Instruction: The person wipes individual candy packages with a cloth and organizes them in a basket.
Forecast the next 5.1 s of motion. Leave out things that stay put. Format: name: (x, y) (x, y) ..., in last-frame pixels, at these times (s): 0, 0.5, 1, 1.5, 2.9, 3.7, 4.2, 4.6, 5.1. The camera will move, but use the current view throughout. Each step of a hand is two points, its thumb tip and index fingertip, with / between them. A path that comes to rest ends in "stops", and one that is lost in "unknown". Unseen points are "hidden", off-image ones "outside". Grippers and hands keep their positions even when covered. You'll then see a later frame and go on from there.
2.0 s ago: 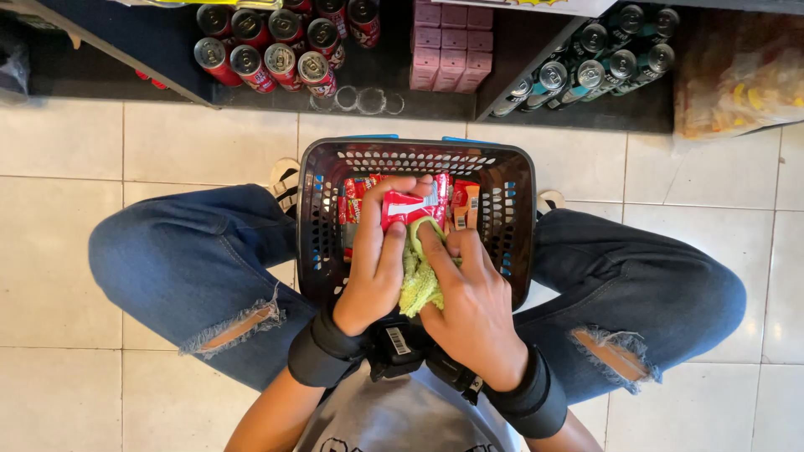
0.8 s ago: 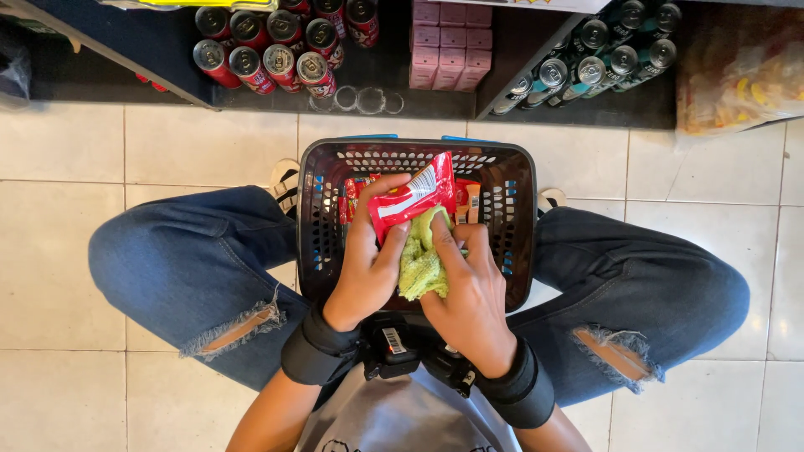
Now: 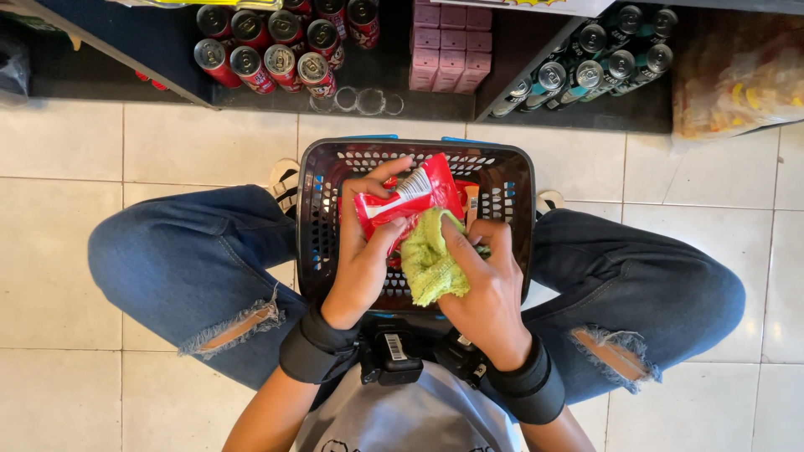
light green cloth: (431, 259) (448, 267) (450, 266) (453, 284) (492, 252) (522, 246) (447, 274) (447, 280) (446, 286)
red Skittles packet: (410, 201) (420, 213) (420, 216) (423, 224) (432, 247) (444, 240) (465, 217) (451, 224) (450, 214)
left hand: (402, 220)/(385, 193) (408, 275)/(402, 198) (412, 281)/(405, 201) (418, 280)/(411, 203) (450, 267)/(432, 213) (449, 253)/(451, 222) (451, 276)/(463, 217) (432, 278)/(452, 216) (430, 227)/(466, 210)
right hand: (451, 280)/(446, 221) (473, 284)/(444, 257) (470, 280)/(439, 260) (442, 282)/(453, 252) (494, 304)/(506, 206) (493, 246)/(575, 210) (419, 263)/(450, 241) (425, 265)/(459, 254) (423, 267)/(457, 263)

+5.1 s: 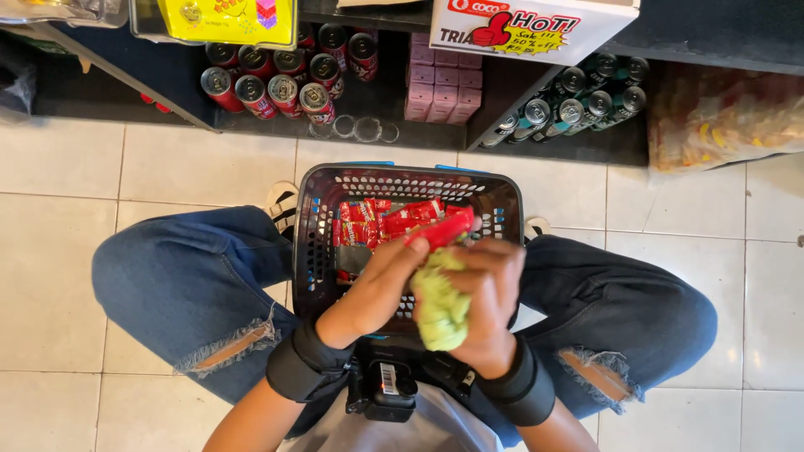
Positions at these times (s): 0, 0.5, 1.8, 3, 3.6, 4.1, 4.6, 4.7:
light green cloth: (440, 299) (434, 305) (530, 121) (420, 254) (441, 227) (431, 262) (430, 268) (440, 260)
red Skittles packet: (441, 231) (435, 226) hidden hidden (487, 5) stops
red Skittles packet: hidden hidden hidden hidden (412, 237) (415, 227) (415, 231) (411, 271)
left hand: (424, 242)/(457, 227) (414, 227)/(461, 209) unknown
right hand: (417, 281)/(450, 276) (408, 287)/(444, 279) (488, 133)/(518, 82) (415, 265)/(425, 250) (427, 235)/(432, 217) (412, 256)/(436, 240) (406, 263)/(432, 247) (413, 252)/(441, 238)

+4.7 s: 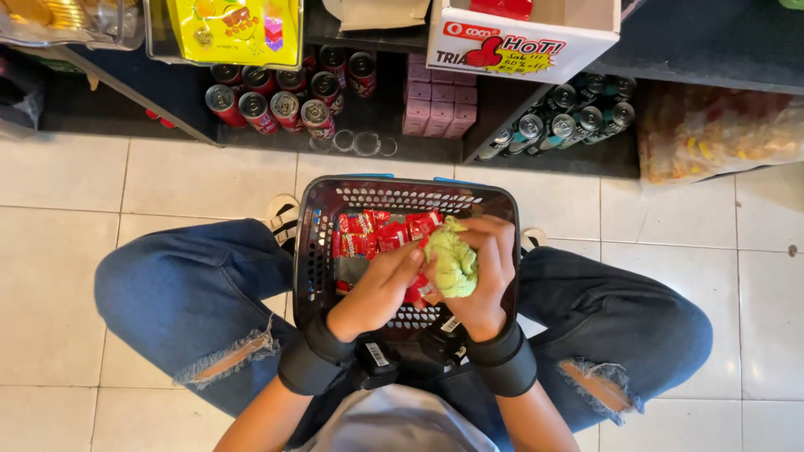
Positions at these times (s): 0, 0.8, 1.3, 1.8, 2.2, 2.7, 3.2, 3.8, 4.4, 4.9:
light green cloth: (451, 260) (427, 294) (423, 305) (481, 274) (447, 290) (456, 276) (434, 292) (447, 281) (450, 257) (451, 238)
red Skittles packet: (420, 274) (434, 235) (430, 240) (414, 248) (418, 254) (444, 240) (453, 229) (448, 233) (427, 237) (430, 203)
left hand: (415, 249)/(427, 263) (414, 242)/(429, 245) (412, 242)/(435, 229) (392, 227)/(406, 221) (423, 244)/(430, 231) (419, 246)/(447, 241) (417, 242)/(444, 225) (416, 248)/(445, 233) (412, 251)/(434, 234) (424, 229)/(441, 182)
right hand: (424, 253)/(452, 238) (400, 291)/(428, 268) (397, 295)/(429, 276) (454, 266)/(480, 252) (422, 283)/(450, 260) (428, 261)/(458, 251) (410, 277)/(441, 266) (420, 268)/(451, 258) (431, 252)/(460, 237) (446, 254)/(432, 197)

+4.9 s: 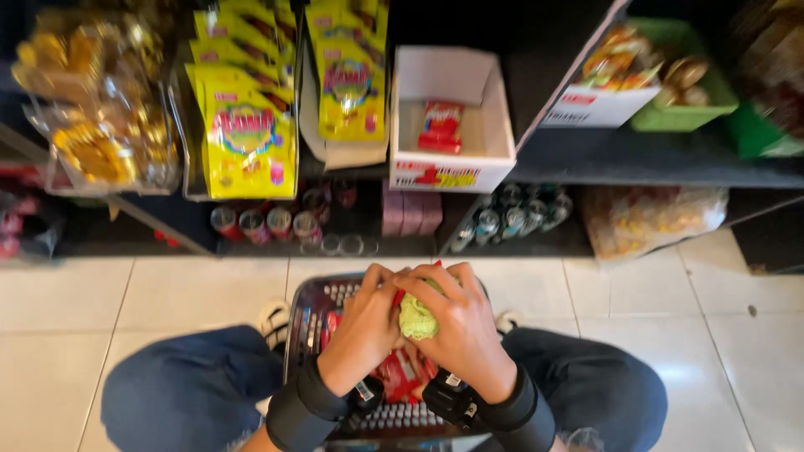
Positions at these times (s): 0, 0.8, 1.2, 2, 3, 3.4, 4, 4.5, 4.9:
light green cloth: (418, 314) (481, 67) (469, 47) (480, 124) (385, 375) (395, 347) (451, 335) (435, 364) (449, 357)
red Skittles packet: (404, 291) (458, 102) (467, 136) (481, 192) (481, 192) (481, 192) (481, 192) hidden hidden
red Skittles packet: hidden hidden hidden hidden hidden hidden (415, 348) (410, 377) (417, 378)
left hand: (399, 313)/(408, 272) (447, 66)/(450, 47) (449, 51)/(448, 46) (452, 141)/(447, 134) (379, 383)/(369, 366) (391, 367)/(380, 360) (416, 356)/(418, 333) (407, 375)/(416, 344) (413, 385)/(419, 373)
right hand: (417, 329)/(399, 282) (478, 76)/(488, 54) (480, 52)/(488, 47) (475, 144)/(488, 122) (386, 391)/(384, 354) (387, 357)/(391, 341) (435, 325)/(448, 311) (420, 354)/(434, 338) (435, 343)/(448, 332)

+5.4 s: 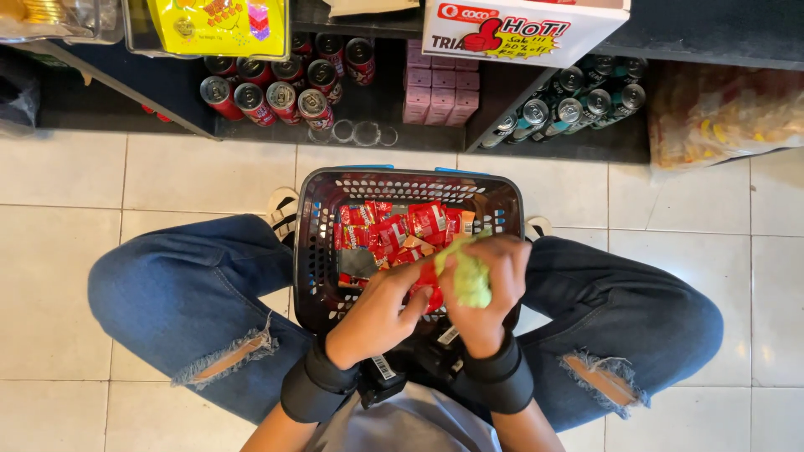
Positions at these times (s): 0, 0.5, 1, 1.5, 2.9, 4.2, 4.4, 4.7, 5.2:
light green cloth: (467, 275) (446, 284) (447, 279) (435, 297) (489, 264) (425, 305) (451, 283) (422, 304) (438, 268)
red Skittles packet: (430, 284) (413, 288) (417, 271) (418, 256) (407, 251) (421, 246) (412, 270) (417, 243) (419, 262)
left hand: (427, 291)/(435, 271) (423, 287)/(435, 255) (416, 270)/(423, 262) (410, 257)/(413, 260) (382, 237)/(380, 207) (405, 254)/(420, 250) (405, 252)/(411, 265) (407, 253)/(415, 265) (419, 283)/(426, 248)
right hand: (452, 257)/(470, 247) (432, 265)/(451, 255) (428, 263)/(445, 253) (419, 279)/(433, 266) (470, 252)/(489, 238) (406, 294)/(419, 280) (432, 272)/(444, 261) (401, 294)/(417, 278) (432, 277)/(420, 236)

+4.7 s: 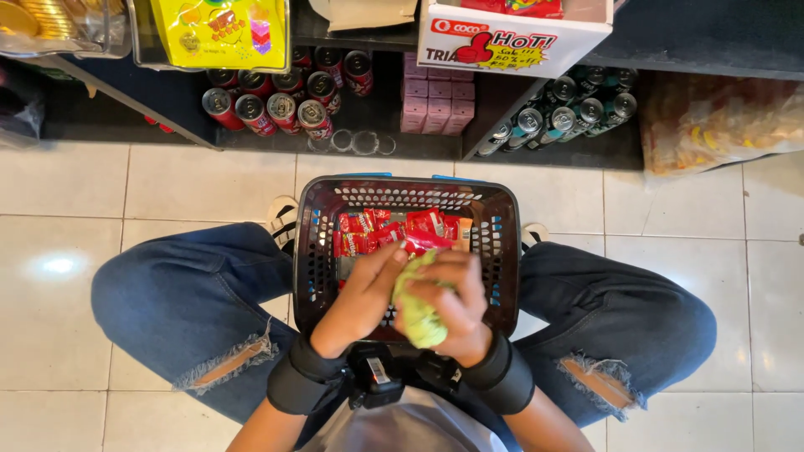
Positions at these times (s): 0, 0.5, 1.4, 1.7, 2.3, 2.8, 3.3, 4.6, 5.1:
light green cloth: (420, 305) (435, 270) outside outside (430, 217) (395, 273) (390, 267) (420, 319) (447, 349)
red Skittles packet: (416, 246) (417, 266) outside outside (505, 43) (506, 95) stops
red Skittles packet: hidden hidden hidden hidden hidden hidden hidden (418, 265) (433, 299)
left hand: (405, 255)/(413, 267) (417, 285)/(424, 250) outside outside (414, 231)/(414, 220) (374, 275)/(370, 268) (384, 273)/(379, 269) (397, 287)/(421, 246) (403, 319)/(432, 274)
right hand: (399, 296)/(414, 279) (430, 279)/(417, 238) outside outside (425, 228)/(424, 205) (391, 283)/(395, 260) (384, 276)/(388, 258) (407, 309)/(404, 281) (416, 332)/(433, 330)

